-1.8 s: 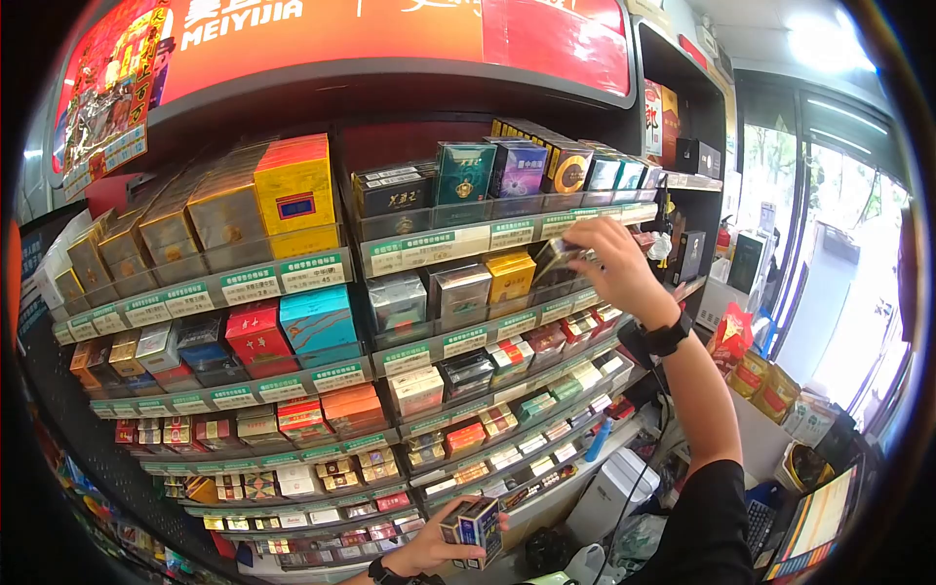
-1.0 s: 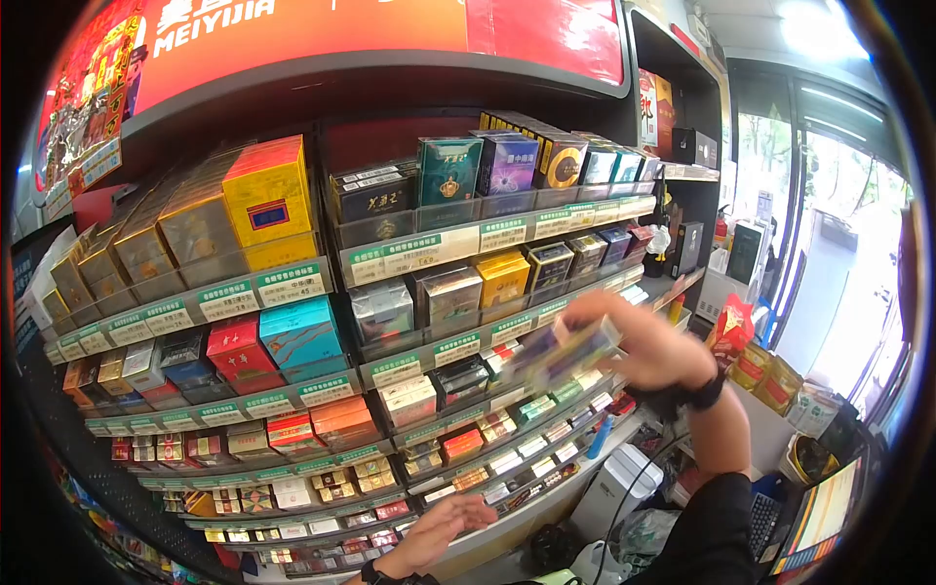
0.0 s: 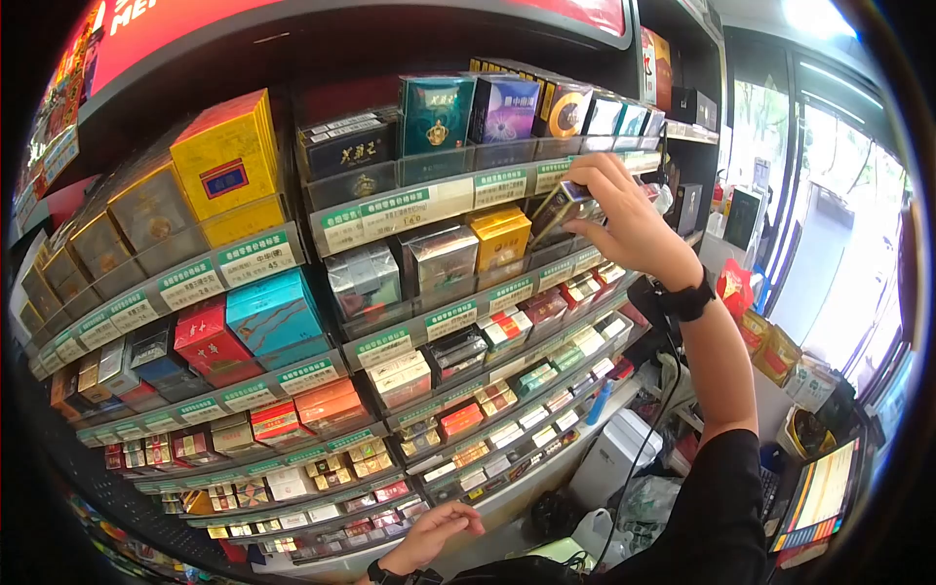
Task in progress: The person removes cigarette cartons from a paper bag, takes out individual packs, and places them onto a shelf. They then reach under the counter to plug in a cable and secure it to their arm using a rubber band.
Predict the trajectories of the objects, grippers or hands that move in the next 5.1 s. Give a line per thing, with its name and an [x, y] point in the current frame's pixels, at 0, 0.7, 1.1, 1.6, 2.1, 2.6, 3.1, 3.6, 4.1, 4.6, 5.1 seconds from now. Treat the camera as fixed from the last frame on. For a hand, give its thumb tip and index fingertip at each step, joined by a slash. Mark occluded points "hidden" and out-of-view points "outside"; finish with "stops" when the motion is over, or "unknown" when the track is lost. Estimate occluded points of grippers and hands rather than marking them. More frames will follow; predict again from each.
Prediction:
pair of dark blue cigarette packs: [562, 212] [549, 245] hidden hidden hidden hidden hidden hidden hidden hidden hidden
left hand: [464, 521]/[478, 516] [468, 546]/[483, 545] outside outside outside outside/[392, 581] outside outside [332, 582]/outside outside unknown
right hand: [576, 223]/[569, 180] [553, 290]/[566, 231] outside outside outside outside outside outside outside outside outside

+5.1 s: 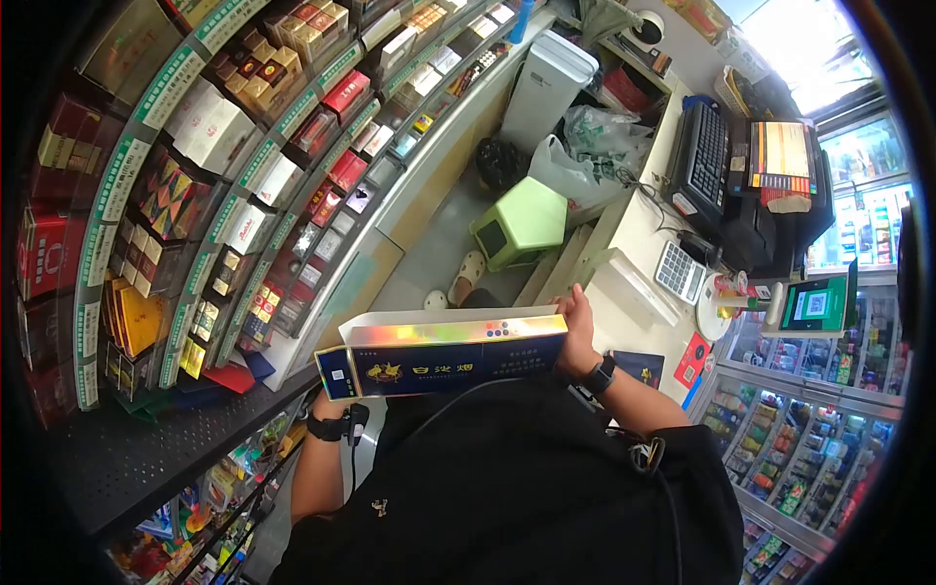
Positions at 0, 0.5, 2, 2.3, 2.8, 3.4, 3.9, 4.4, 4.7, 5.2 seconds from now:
blue cigarette carton with white inside: [450, 352] hidden hidden [482, 303] [573, 254] [508, 285] [462, 305] [492, 320] [485, 321] [464, 320]
right hand: [576, 284]/[564, 322] [546, 293]/[531, 318] [603, 256]/[586, 286] [552, 268]/[560, 242] [585, 210]/[590, 170] [513, 265]/[507, 250] [469, 283]/[486, 284] [460, 357]/[473, 351] [463, 362]/[471, 355] [445, 369]/[452, 357]

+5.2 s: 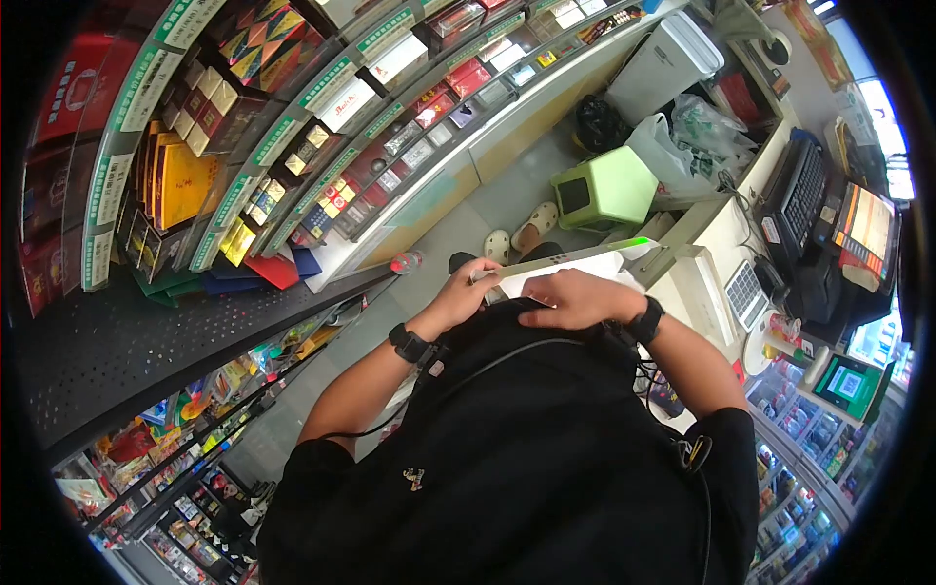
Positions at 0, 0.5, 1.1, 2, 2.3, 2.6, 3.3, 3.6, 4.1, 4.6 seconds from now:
blue cigarette carton with white inside: [567, 271] [579, 268] [581, 269] [649, 165] [699, 187] [753, 269] [686, 408] [703, 357] [774, 386] [774, 386]
cream cigarette carton: [703, 297] [703, 297] [703, 297] [703, 297] [703, 297] [703, 297] [705, 293] [727, 271] [724, 292] [733, 296]
left hand: [496, 277]/[501, 275] [504, 268]/[502, 258] [501, 285]/[513, 261] [540, 201]/[556, 208] [582, 148]/[592, 160] [688, 182]/[680, 203] [703, 282]/[715, 268] [727, 261]/[737, 243] [758, 273]/[760, 260] [773, 235]/[775, 222]
right hand: [528, 318]/[534, 306] [517, 289]/[515, 297] [515, 298]/[515, 301] [703, 237]/[700, 219] [726, 267]/[722, 247] [756, 332]/[743, 311] [667, 457]/[659, 445] [689, 402]/[684, 395] [757, 337]/[758, 335] [768, 357]/[760, 344]

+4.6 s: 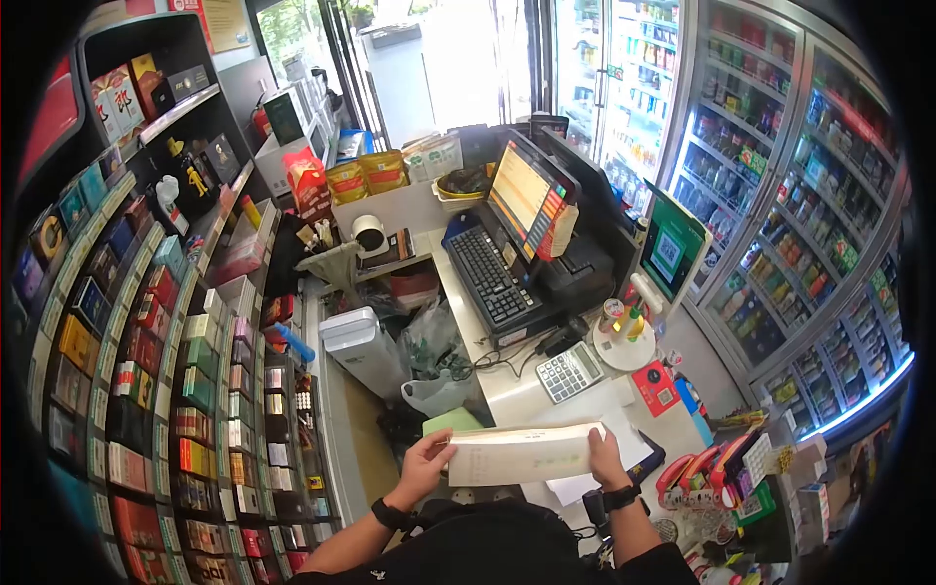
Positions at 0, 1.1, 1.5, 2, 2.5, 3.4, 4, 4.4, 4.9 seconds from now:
cream cigarette carton: [524, 455] [547, 447] [529, 449] [505, 457] [503, 465] [532, 437] [570, 438] [577, 428] [589, 444]
left hand: [455, 449]/[452, 431] [488, 410]/[476, 413] [476, 433]/[475, 422] [447, 449]/[447, 431] [448, 455]/[448, 440] [487, 424]/[486, 415] [535, 422]/[532, 419] [542, 420]/[534, 418] [530, 465]/[535, 458]
right hand: [589, 429]/[581, 424] [597, 446]/[610, 425] [614, 448]/[615, 428] [581, 464]/[594, 447] [574, 447]/[588, 453] [594, 431]/[602, 445] [614, 451]/[616, 445] [621, 431]/[627, 423] [639, 439]/[639, 435]

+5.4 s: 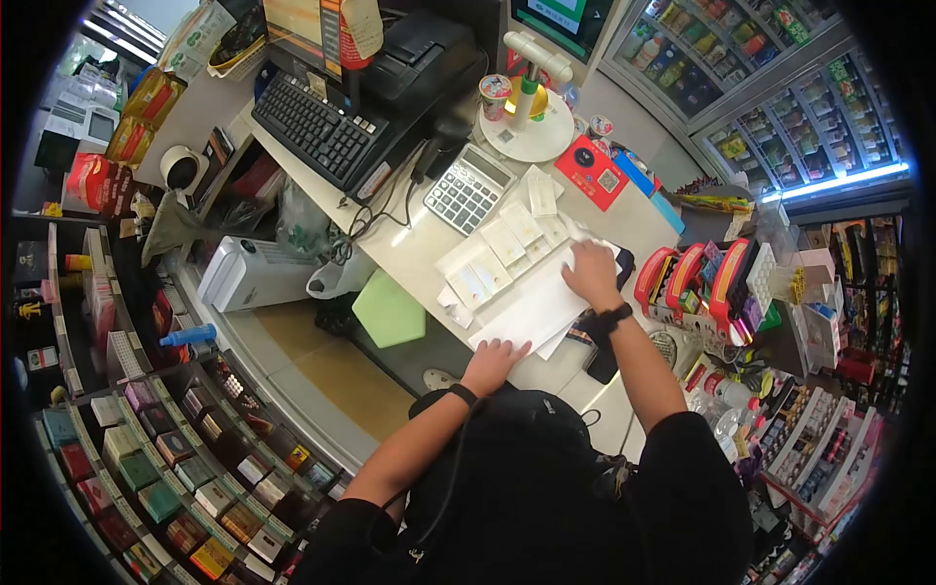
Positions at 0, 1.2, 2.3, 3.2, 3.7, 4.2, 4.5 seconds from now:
cream cigarette carton: [535, 307] [495, 323] [495, 323] [495, 323] hidden hidden hidden
cream cigarette pack: hidden hidden hidden [323, 575] [262, 578] [170, 526] [73, 466]
cream cigarette pack: hidden hidden hidden [355, 527] [300, 535] [269, 506] [287, 511]
cream cigarette pack: hidden hidden hidden [362, 532] [307, 542] [267, 518] [284, 523]
left hand: [505, 362]/[522, 340] [402, 457]/[405, 456] [407, 448]/[409, 445] [344, 515]/[337, 503] [297, 532]/[294, 511] [270, 519]/[263, 492] [291, 518]/[282, 500]
right hand: [567, 267]/[575, 254] [515, 243]/[518, 224] [498, 253]/[493, 217] [369, 544]/[310, 514] [307, 548]/[261, 536] [209, 475]/[201, 471] [86, 401]/[82, 408]

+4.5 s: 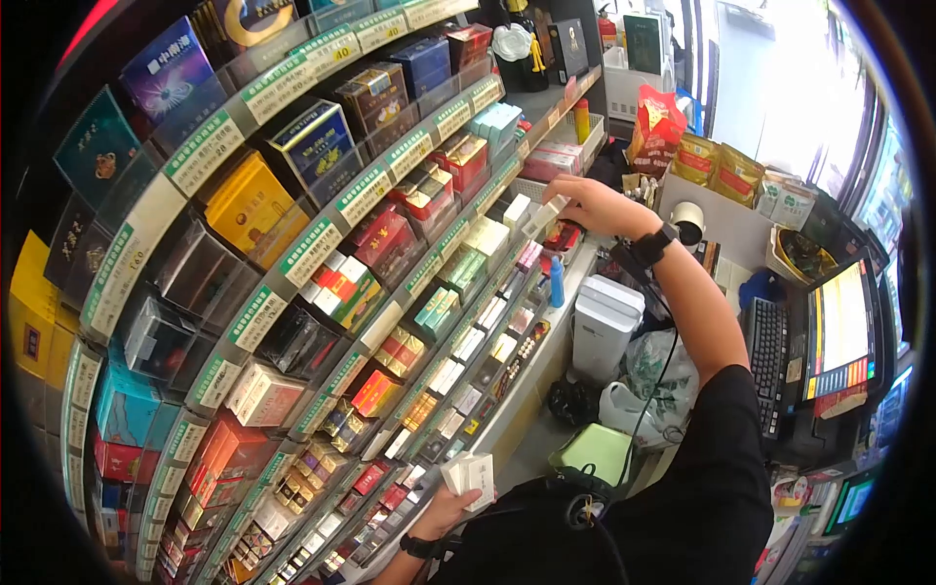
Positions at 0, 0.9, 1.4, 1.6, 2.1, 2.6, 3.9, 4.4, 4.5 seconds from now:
cream cigarette pack: [544, 218] [505, 220] [482, 222] [482, 222] [482, 222] hidden hidden hidden hidden
cream cigarette pack: [478, 480] [483, 484] [486, 458] [494, 441] [529, 215] [501, 211] stops
cream cigarette pack: [456, 474] [463, 481] [464, 457] [461, 449] [474, 470] [472, 476] [500, 457] [530, 204] [523, 207]
left hand: [480, 491]/[483, 469] [483, 495]/[484, 474] [484, 471]/[483, 443] [472, 456]/[491, 444] [479, 469]/[497, 465] [480, 476]/[495, 472] [516, 472]/[514, 450] [508, 476]/[517, 468] [509, 477]/[517, 472]
right hand: [563, 215]/[549, 203] [528, 214]/[501, 213] [493, 461]/[462, 431] [505, 440]/[484, 416] [546, 211]/[531, 200] [525, 226]/[503, 198] [520, 453]/[500, 443] [547, 204]/[531, 191] [539, 205]/[521, 191]

